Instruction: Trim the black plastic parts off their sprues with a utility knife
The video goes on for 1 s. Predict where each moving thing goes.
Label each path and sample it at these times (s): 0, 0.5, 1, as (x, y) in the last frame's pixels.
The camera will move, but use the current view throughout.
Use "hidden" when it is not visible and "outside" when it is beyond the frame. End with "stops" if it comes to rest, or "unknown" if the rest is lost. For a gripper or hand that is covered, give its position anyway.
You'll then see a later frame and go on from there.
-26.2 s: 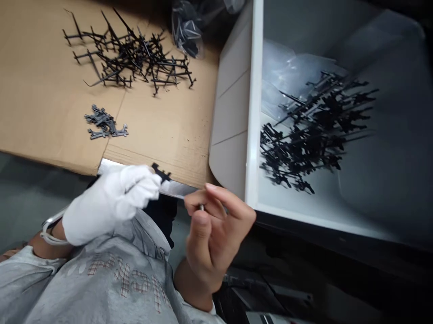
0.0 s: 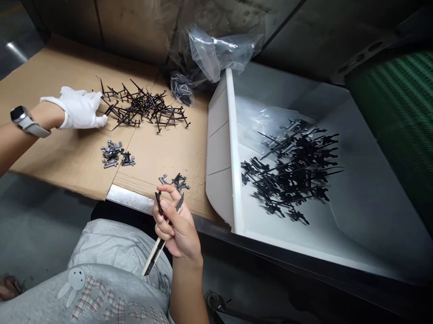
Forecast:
black plastic sprue: (110, 107) (115, 108) (122, 110)

